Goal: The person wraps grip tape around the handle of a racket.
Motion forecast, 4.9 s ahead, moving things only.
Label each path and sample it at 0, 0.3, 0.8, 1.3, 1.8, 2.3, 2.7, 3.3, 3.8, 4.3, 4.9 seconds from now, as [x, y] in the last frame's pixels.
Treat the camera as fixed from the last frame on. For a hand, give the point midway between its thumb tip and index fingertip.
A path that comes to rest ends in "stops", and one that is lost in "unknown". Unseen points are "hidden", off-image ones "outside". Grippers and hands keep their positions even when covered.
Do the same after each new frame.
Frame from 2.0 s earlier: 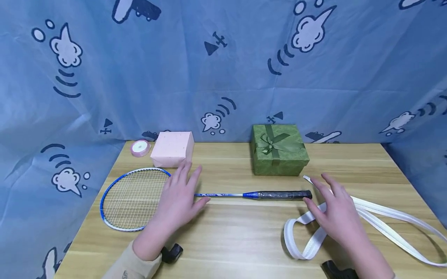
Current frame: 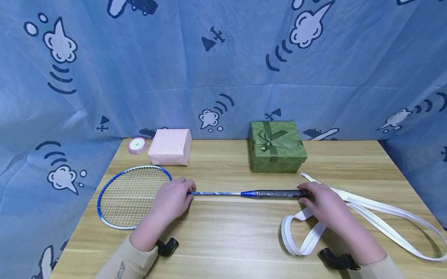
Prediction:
blue and white badminton racket: [204, 194] [204, 193] [204, 192] [204, 192] [199, 185] [192, 178] [187, 173] [177, 171] [173, 180] [169, 181] [170, 181]
white grip tape strip: [360, 208] [360, 208] [360, 208] [360, 208] [360, 208] [360, 208] [360, 208] [360, 208] [360, 208] [360, 208] [371, 219]
left hand: [201, 194] [201, 192] [201, 194] [200, 194] [197, 186] [188, 178] [181, 172] [212, 174] [239, 189] [234, 192] [233, 193]
right hand: [306, 193] [303, 193] [302, 195] [303, 194] [305, 188] [305, 185] [307, 184] [312, 183] [313, 180] [339, 186] [336, 200]

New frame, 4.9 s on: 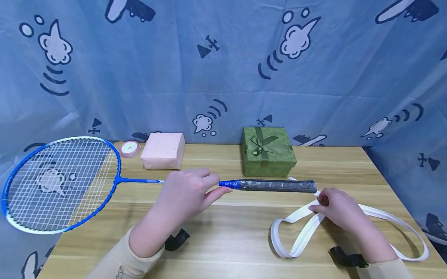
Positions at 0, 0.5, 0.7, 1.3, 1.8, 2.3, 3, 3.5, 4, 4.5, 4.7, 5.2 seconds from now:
white grip tape strip: [349, 208] [343, 206] [335, 209] [331, 213] [283, 162] [268, 160] [244, 152] hidden [280, 160] [259, 176] [258, 178] [257, 180]
left hand: [225, 193] [225, 193] [224, 192] [224, 193] [224, 194] [225, 195] [226, 194] [229, 191] [231, 190] [235, 184] stops
right hand: [321, 205] [318, 202] [316, 195] [324, 194] [307, 197] [288, 193] [278, 189] [276, 179] [269, 182] [260, 188] [259, 187] [256, 180]

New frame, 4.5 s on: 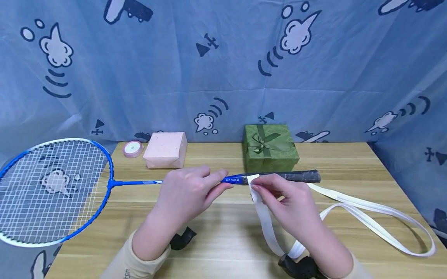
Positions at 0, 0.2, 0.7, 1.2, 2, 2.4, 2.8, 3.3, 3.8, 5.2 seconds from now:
white grip tape strip: [265, 218] [264, 219] [261, 219] [256, 219] [255, 218] [254, 215] [252, 209] [249, 206] [247, 200] [251, 209]
left hand: [236, 182] [236, 183] [236, 180] [235, 176] [250, 183] [245, 178] [239, 174] [235, 173] [232, 173] [235, 182]
right hand: [261, 186] [260, 185] [257, 177] [259, 177] [260, 178] [259, 176] [259, 182] [255, 181] [255, 190] [253, 185]

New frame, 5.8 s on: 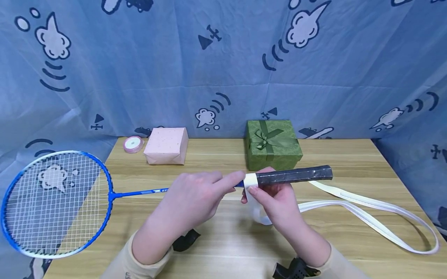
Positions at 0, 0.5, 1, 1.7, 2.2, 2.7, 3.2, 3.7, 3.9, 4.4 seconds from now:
blue and white badminton racket: [164, 190] [162, 186] [161, 188] [157, 188] [158, 189] [158, 190] [159, 190] [177, 168] [183, 161] [176, 160]
white grip tape strip: [255, 207] [253, 207] [255, 208] [250, 207] [249, 208] [248, 208] [248, 207] [272, 197] [278, 191] [275, 188]
left hand: [240, 181] [247, 182] [244, 181] [239, 179] [240, 182] [239, 185] [233, 185] [207, 163] [195, 155] [189, 155]
right hand: [257, 184] [255, 183] [255, 183] [250, 195] [247, 193] [247, 182] [252, 183] [278, 171] [284, 167] [278, 166]

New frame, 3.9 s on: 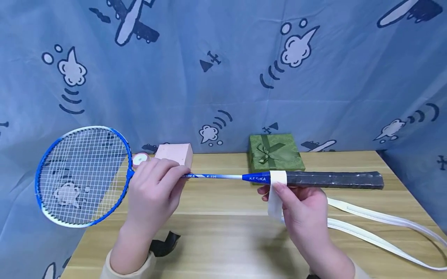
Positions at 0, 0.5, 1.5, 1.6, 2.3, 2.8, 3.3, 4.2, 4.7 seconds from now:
blue and white badminton racket: [184, 176] [177, 176] [177, 172] [177, 172] [177, 174] [174, 178] [173, 178] [175, 176] [177, 179]
white grip tape strip: [275, 205] [273, 201] [269, 195] [269, 194] [271, 191] [269, 192] [267, 192] [269, 189] [268, 179]
left hand: [195, 170] [189, 170] [185, 168] [185, 167] [190, 169] [191, 174] stops
right hand: [281, 180] [275, 179] [273, 188] [273, 189] [273, 186] stops

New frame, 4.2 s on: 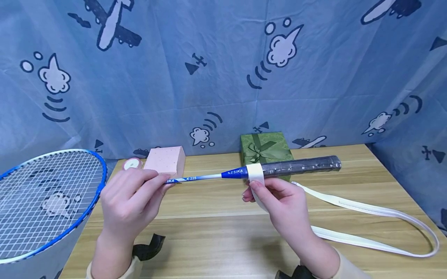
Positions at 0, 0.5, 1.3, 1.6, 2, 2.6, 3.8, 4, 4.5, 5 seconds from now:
white grip tape strip: [257, 191] [257, 180] stops

